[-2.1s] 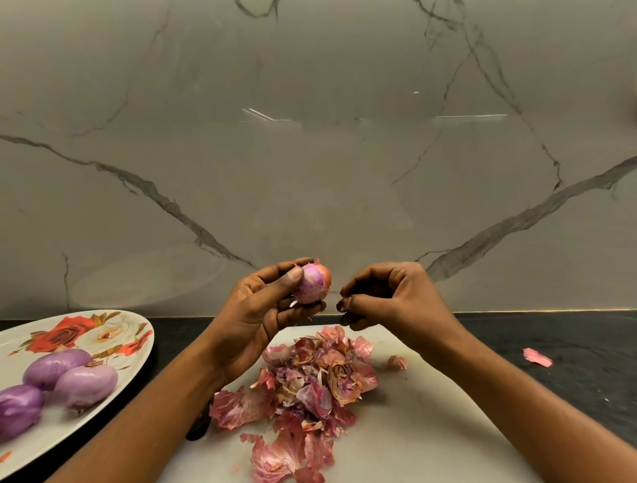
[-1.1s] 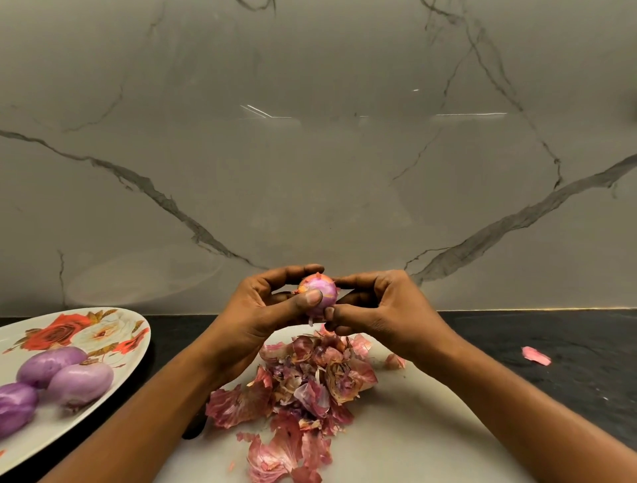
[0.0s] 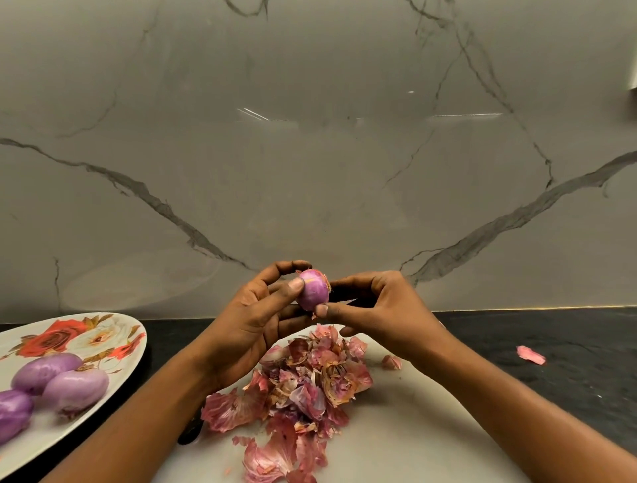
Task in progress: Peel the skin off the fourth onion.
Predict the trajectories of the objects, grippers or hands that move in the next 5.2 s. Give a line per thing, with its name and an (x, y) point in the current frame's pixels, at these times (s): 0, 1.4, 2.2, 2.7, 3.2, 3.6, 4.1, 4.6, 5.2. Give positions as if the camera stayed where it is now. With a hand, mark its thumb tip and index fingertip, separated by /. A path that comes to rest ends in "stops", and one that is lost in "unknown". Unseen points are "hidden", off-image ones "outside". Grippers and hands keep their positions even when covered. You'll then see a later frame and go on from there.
left hand: (298, 283)/(309, 265) (299, 291)/(303, 272) (300, 294)/(313, 273) (299, 298)/(313, 274) (303, 299)/(313, 274) (299, 297)/(312, 271) (299, 299)/(311, 273) (295, 292)/(306, 268) (300, 298)/(303, 269)
right hand: (323, 312)/(322, 288) (333, 303)/(330, 296) (330, 303)/(325, 285) (336, 296)/(328, 284) (331, 304)/(327, 284) (337, 307)/(330, 283) (331, 312)/(327, 281) (343, 300)/(331, 273) (334, 299)/(333, 294)

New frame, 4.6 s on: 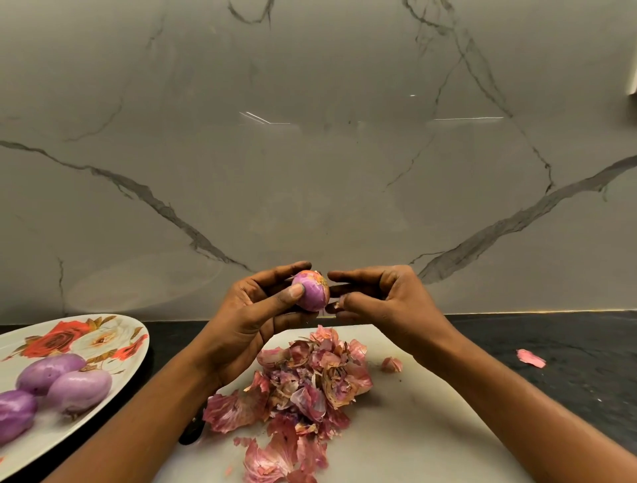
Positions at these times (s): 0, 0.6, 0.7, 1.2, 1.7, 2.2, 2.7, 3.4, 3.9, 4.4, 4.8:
left hand: (296, 295)/(307, 270) (301, 300)/(304, 272) (301, 300)/(306, 272) (298, 297)/(307, 270) (306, 311)/(308, 276) (310, 314)/(312, 278) (301, 286)/(311, 264) (295, 284)/(307, 269) (295, 275)/(308, 263) stops
right hand: (344, 302)/(332, 276) (335, 302)/(333, 297) (336, 300)/(335, 298) (350, 303)/(338, 295) (335, 305)/(331, 295) (334, 307)/(333, 302) (351, 295)/(343, 304) (362, 298)/(357, 326) (324, 310)/(324, 288) (331, 319)/(323, 287) (323, 319)/(319, 284)

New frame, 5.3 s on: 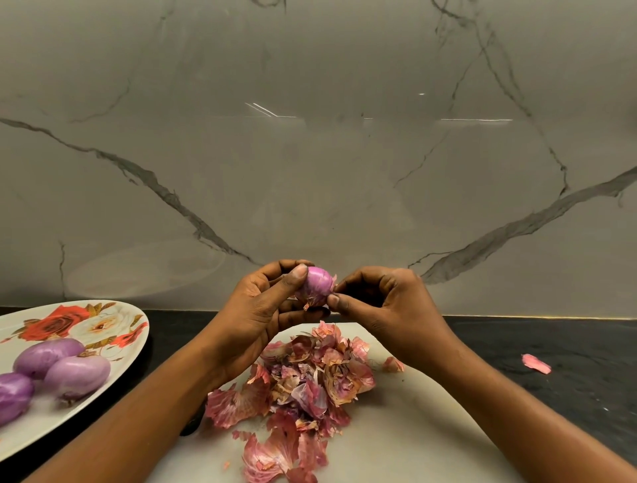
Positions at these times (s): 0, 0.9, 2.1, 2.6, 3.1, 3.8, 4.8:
right hand: (335, 301)/(334, 294) (335, 306)/(331, 280) (340, 304)/(334, 279) (337, 300)/(337, 280) (346, 292)/(342, 290) (341, 295)/(340, 282) (339, 300)/(336, 280)

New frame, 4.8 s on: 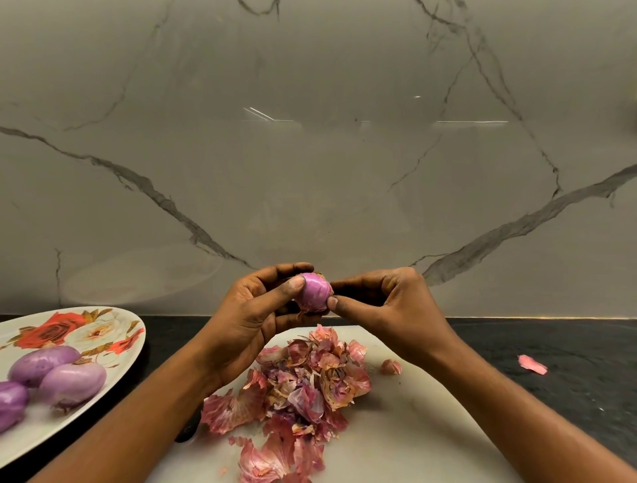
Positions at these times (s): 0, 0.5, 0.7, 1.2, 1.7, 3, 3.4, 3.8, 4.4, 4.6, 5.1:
left hand: (297, 287)/(308, 270) (302, 292)/(308, 272) (304, 296)/(308, 275) (305, 291)/(312, 276) (296, 289)/(309, 272) (290, 276)/(312, 273) (303, 282)/(315, 279) (308, 298)/(317, 277) (305, 295)/(316, 277) (308, 300)/(317, 279) (310, 293)/(322, 274)
right hand: (335, 304)/(332, 284) (337, 301)/(333, 291) (340, 300)/(335, 292) (347, 292)/(345, 294) (330, 306)/(329, 284) (325, 317)/(328, 281) (331, 306)/(329, 282) (335, 304)/(330, 280) (335, 302)/(330, 280) (334, 307)/(329, 283) (344, 302)/(333, 277)

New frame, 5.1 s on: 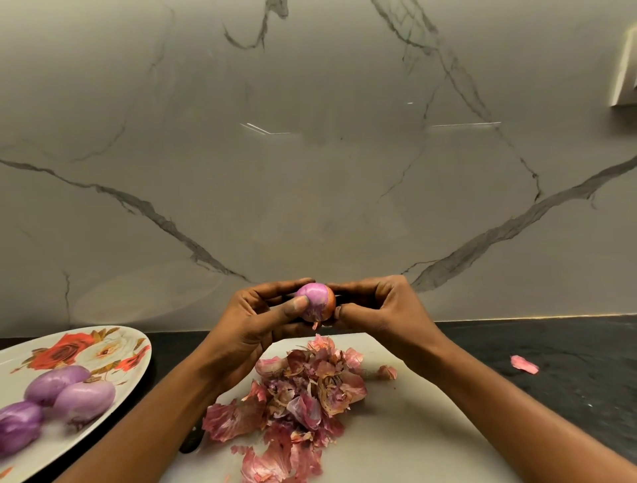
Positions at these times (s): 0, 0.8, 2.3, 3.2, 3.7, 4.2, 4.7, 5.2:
small partly peeled red onion: (316, 303) (310, 303) (309, 303) (312, 303) (314, 307) (317, 313) (308, 297) (307, 293)
left hand: (304, 306)/(315, 286) (299, 300)/(307, 286) (296, 294)/(304, 283) (296, 302)/(305, 283) (299, 311)/(305, 289) (314, 319)/(309, 292) (297, 305)/(299, 282) (295, 299)/(296, 276)
right hand: (337, 312)/(326, 288) (327, 309)/(318, 294) (332, 312)/(321, 295) (334, 317)/(324, 295) (330, 310)/(323, 297) (322, 315)/(316, 300) (344, 299)/(331, 283) (336, 306)/(332, 304)

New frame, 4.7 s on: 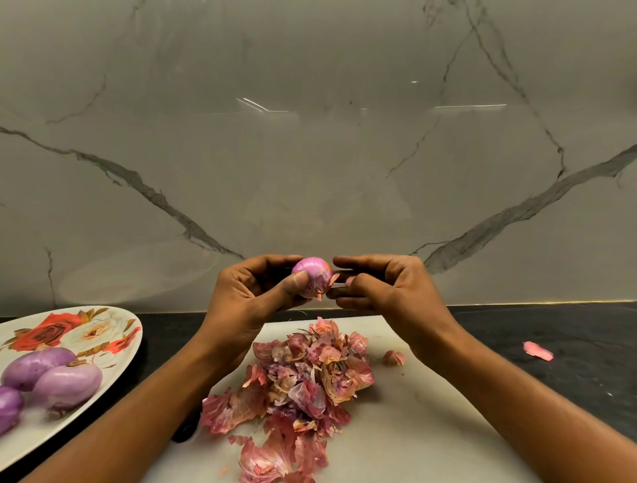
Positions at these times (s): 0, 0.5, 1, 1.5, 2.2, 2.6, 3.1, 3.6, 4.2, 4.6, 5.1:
small partly peeled red onion: (312, 277) (311, 273) (311, 273) (317, 283) (317, 281) (315, 278) (313, 277) (318, 289) (324, 295) (314, 280) (316, 278)
left hand: (300, 285)/(301, 261) (298, 279)/(298, 255) (288, 266)/(305, 253) (299, 275)/(312, 264) (295, 272)/(310, 265) (295, 272)/(309, 257) (295, 275)/(309, 257) (308, 290)/(317, 270) (315, 300)/(321, 274) (299, 283)/(312, 263) (296, 279)/(310, 261)
right hand: (351, 280)/(337, 263) (341, 287)/(338, 285) (335, 303)/(335, 273) (329, 299)/(323, 271) (341, 299)/(329, 269) (327, 300)/(333, 263) (345, 281)/(345, 278) (336, 297)/(329, 273) (344, 292)/(335, 274) (360, 276)/(348, 269) (336, 296)/(332, 276)

